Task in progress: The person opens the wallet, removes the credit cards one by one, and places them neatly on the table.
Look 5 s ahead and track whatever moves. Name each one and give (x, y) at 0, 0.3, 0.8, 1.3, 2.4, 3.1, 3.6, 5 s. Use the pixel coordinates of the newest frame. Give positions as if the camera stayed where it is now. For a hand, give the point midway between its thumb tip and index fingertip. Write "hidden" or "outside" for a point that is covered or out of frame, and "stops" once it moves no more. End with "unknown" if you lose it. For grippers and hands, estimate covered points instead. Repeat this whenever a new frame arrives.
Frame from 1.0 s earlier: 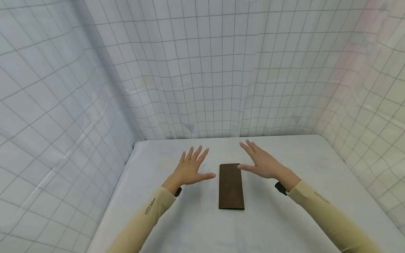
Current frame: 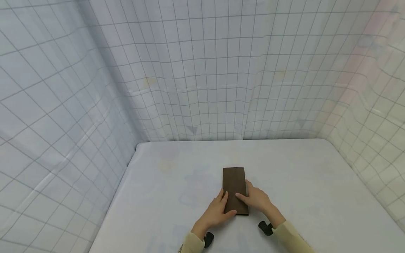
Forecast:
brown leather wallet: (235, 190) (235, 190) (232, 190) (226, 190) (223, 192) stops
left hand: (225, 200) (224, 200) (219, 193) (206, 193) (194, 206) (193, 206) (202, 200) (201, 207)
right hand: (236, 187) (235, 188) (224, 181) (213, 193) (235, 196) (229, 193) (216, 192) (215, 199)

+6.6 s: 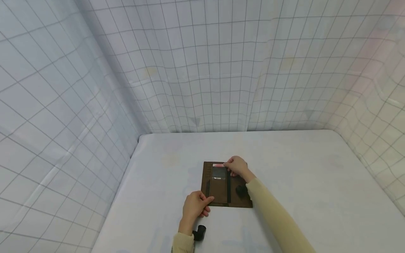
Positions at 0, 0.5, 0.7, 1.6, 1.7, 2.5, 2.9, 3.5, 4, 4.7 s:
right hand: (219, 165) (218, 165) (218, 166) (217, 165) (217, 164) (216, 163) (216, 163) (217, 159) (216, 159) (217, 156)

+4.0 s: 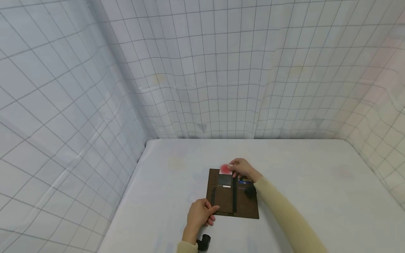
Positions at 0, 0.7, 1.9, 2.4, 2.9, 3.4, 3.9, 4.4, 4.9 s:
red and white card: (226, 169) (226, 168) (232, 166) (235, 167) (242, 164) (258, 163) (266, 168) (268, 171) (269, 173)
right hand: (222, 166) (224, 163) (235, 164) (237, 167) (244, 164) (261, 163) (268, 168) (271, 173) (272, 176)

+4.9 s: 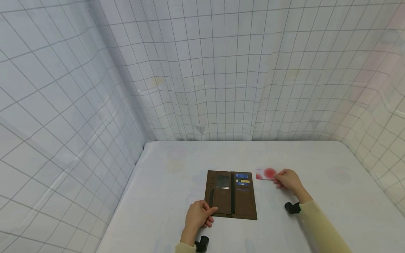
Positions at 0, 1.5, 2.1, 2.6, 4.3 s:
right hand: (269, 177) (269, 178) (248, 171) (222, 177) (221, 177)

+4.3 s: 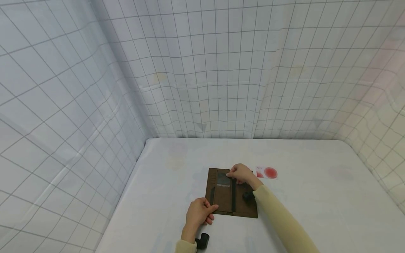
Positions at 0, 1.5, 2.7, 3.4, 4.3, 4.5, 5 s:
black card: (224, 179) (225, 177) (226, 175) (226, 173) (227, 170) stops
right hand: (222, 175) (222, 173) (223, 168) (225, 166) (227, 164) (228, 165) (230, 167)

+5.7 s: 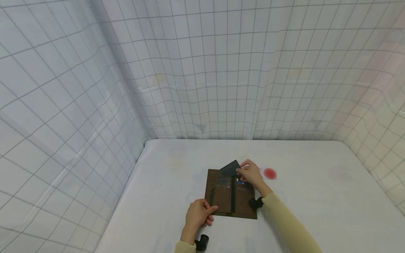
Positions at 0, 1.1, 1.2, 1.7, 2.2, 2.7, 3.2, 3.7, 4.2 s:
black card: (230, 169) (245, 161) (248, 161) (267, 158) (282, 161) (290, 164) (292, 167) (293, 170) (293, 171)
right hand: (232, 168) (246, 162) (250, 162) (269, 161) (285, 163) (292, 166) (295, 170) (296, 171) (297, 174)

